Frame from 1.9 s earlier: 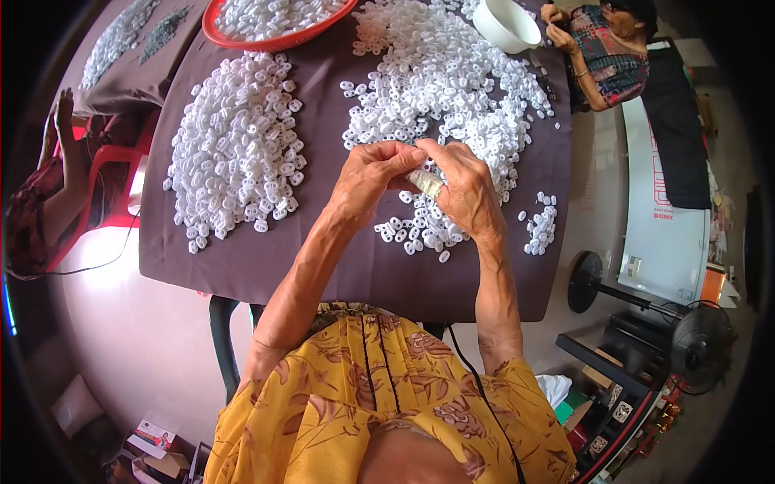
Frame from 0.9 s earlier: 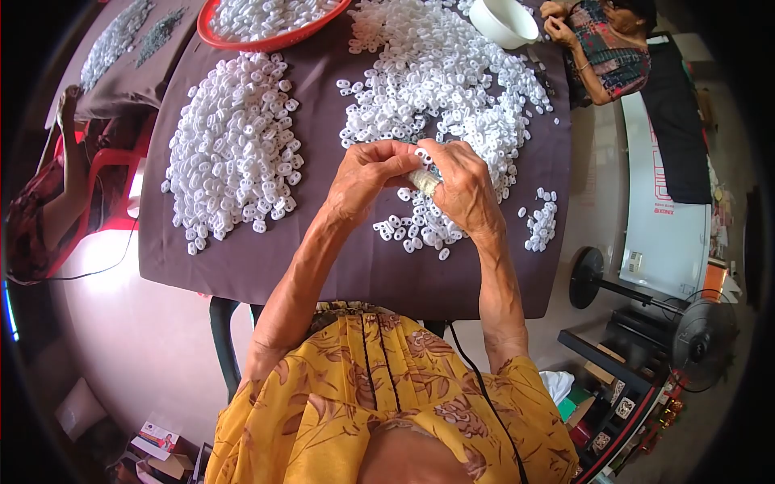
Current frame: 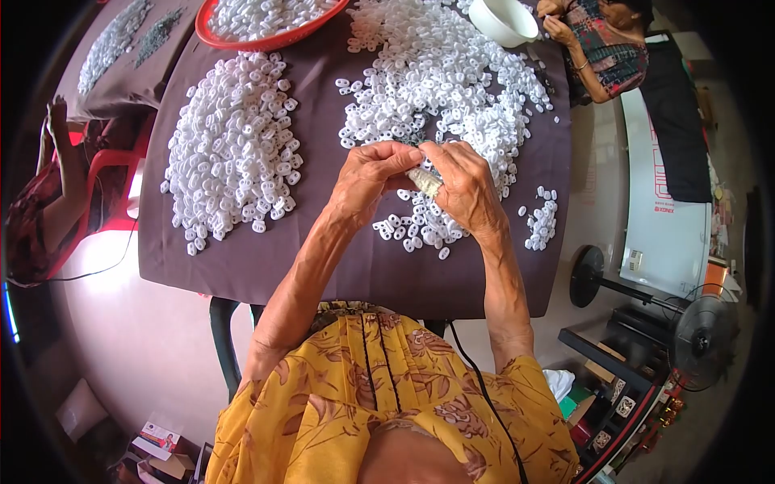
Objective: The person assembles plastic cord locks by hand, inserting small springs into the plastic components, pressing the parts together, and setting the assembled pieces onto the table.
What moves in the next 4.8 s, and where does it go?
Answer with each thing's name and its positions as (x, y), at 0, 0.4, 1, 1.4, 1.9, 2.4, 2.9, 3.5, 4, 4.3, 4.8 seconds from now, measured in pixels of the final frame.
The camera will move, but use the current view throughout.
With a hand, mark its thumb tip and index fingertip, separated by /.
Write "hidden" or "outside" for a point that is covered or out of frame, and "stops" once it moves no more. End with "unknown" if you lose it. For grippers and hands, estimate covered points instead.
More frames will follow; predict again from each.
white plastic cord lock: (421, 155) (423, 160) (426, 160) (427, 158) (425, 159) (424, 162) (391, 146) hidden hidden hidden hidden
left hand: (415, 151)/(418, 159) (408, 143)/(418, 156) (408, 143)/(420, 154) (417, 150)/(422, 158) (418, 153)/(422, 158) (417, 154)/(421, 161) (376, 137)/(383, 144) (277, 162)/(274, 153) (379, 180)/(383, 169) (415, 180)/(424, 168) (443, 177)/(441, 180)
right hand: (431, 172)/(425, 146) (424, 173)/(427, 151) (421, 174)/(428, 144) (437, 173)/(430, 144) (443, 169)/(429, 145) (442, 170)/(427, 149) (421, 164)/(429, 134) (400, 163)/(388, 147) (395, 168)/(401, 159) (427, 168)/(434, 161) (452, 171)/(452, 154)

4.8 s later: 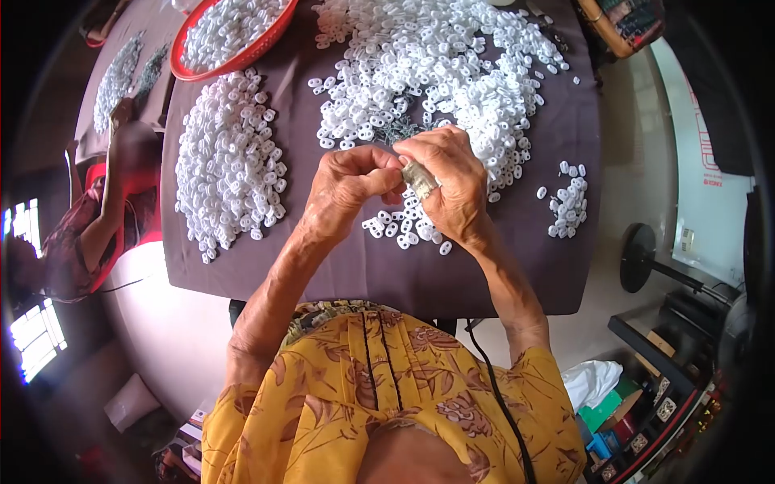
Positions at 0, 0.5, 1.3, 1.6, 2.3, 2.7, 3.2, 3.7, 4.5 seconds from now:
white plastic cord lock plunger: (346, 144) (346, 144) (346, 144) (346, 144) (346, 144) (346, 144) (340, 151) (363, 155) (364, 156)
small metal spring: hidden hidden hidden hidden hidden (367, 182) (362, 173) (356, 164) (339, 149)
left hand: (397, 171)/(400, 174) (361, 175)/(360, 164) (318, 166)/(329, 159) (349, 183)/(352, 177) (381, 163)/(380, 160) (365, 187)/(369, 189) (333, 160)/(326, 155) (341, 163)/(339, 163) (327, 165)/(330, 156)
right hand: (413, 161)/(403, 142) (380, 156)/(370, 136) (395, 166)/(366, 144) (420, 174)/(403, 161) (418, 179)/(403, 164) (380, 187)/(373, 179) (394, 188)/(381, 182) (382, 165)/(360, 156) (382, 162)/(345, 148)

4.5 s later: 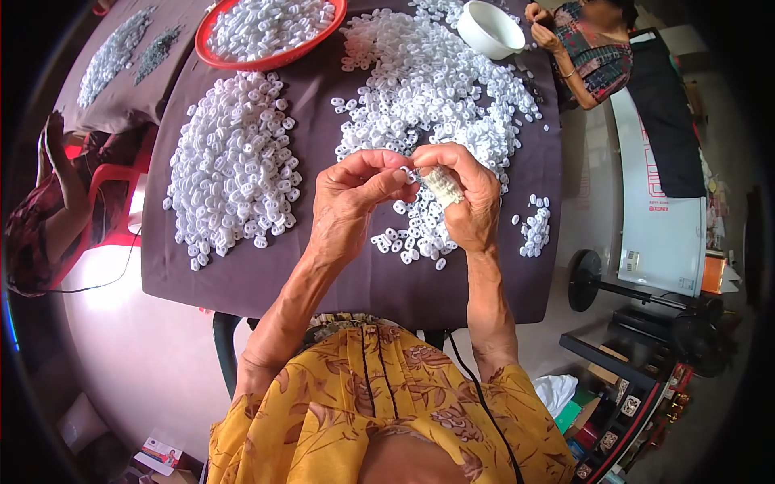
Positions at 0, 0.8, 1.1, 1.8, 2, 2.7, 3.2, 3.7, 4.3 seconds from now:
white plastic cord lock plunger: (407, 174) (405, 169) (383, 148) (388, 144) (397, 149) (402, 154) (404, 156) (408, 158) (415, 163)
white plastic cord lock housing: hidden hidden hidden (403, 206) (432, 171) (425, 150) (424, 157) (429, 162) (432, 147)
left hand: (399, 175)/(400, 168) (398, 167)/(400, 161) (379, 148)/(382, 139) (389, 144)/(390, 136) (396, 153)/(400, 142) (401, 157)/(403, 152) (403, 158)/(406, 154) (407, 158)/(411, 155) (415, 164)/(419, 160)
right hand: (443, 180)/(422, 163) (438, 179)/(413, 161) (413, 191)/(410, 187) (409, 207)/(403, 199) (445, 176)/(429, 161) (435, 159)/(426, 133) (431, 171)/(428, 148) (435, 171)/(430, 155) (444, 156)/(437, 138)

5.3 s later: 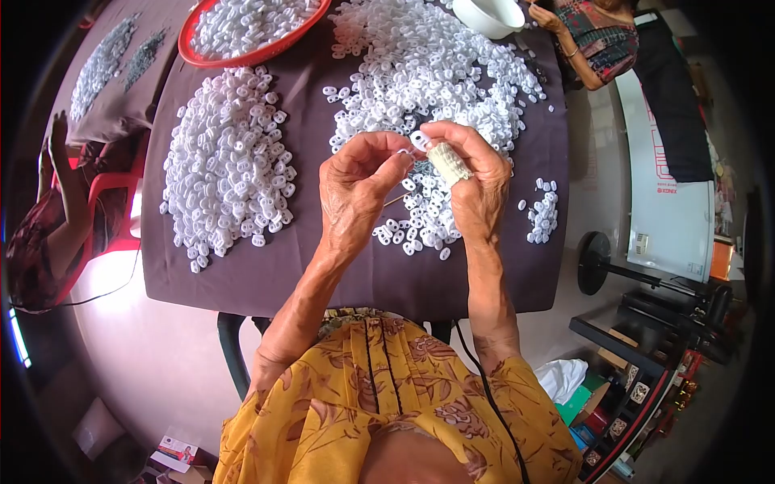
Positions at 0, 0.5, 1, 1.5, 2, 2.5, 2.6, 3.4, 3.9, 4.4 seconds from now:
white plastic cord lock plunger: (404, 152) (403, 151) (408, 150) (409, 160) (410, 161) (412, 164) (411, 167) (402, 191) (397, 205) hidden
white plastic cord lock housing: (420, 140) (419, 143) (413, 146) (411, 151) (412, 160) (415, 164) (414, 167) (406, 191) (402, 206) hidden
left hand: (405, 155)/(408, 150) (407, 158)/(405, 146) (409, 154)/(407, 144) (391, 137)/(400, 148) (400, 147)/(406, 159) (404, 153)/(408, 164) (404, 154)/(408, 165) (405, 230)/(410, 236) (386, 191)/(400, 207) (403, 240)/(408, 246)
right hand: (448, 157)/(425, 127) (446, 160)/(423, 132) (433, 156)/(421, 135) (426, 172)/(417, 139) (412, 176)/(410, 144) (413, 179)/(410, 148) (413, 179)/(410, 150) (419, 235)/(419, 231) (404, 214)/(414, 206) (419, 247)/(419, 240)

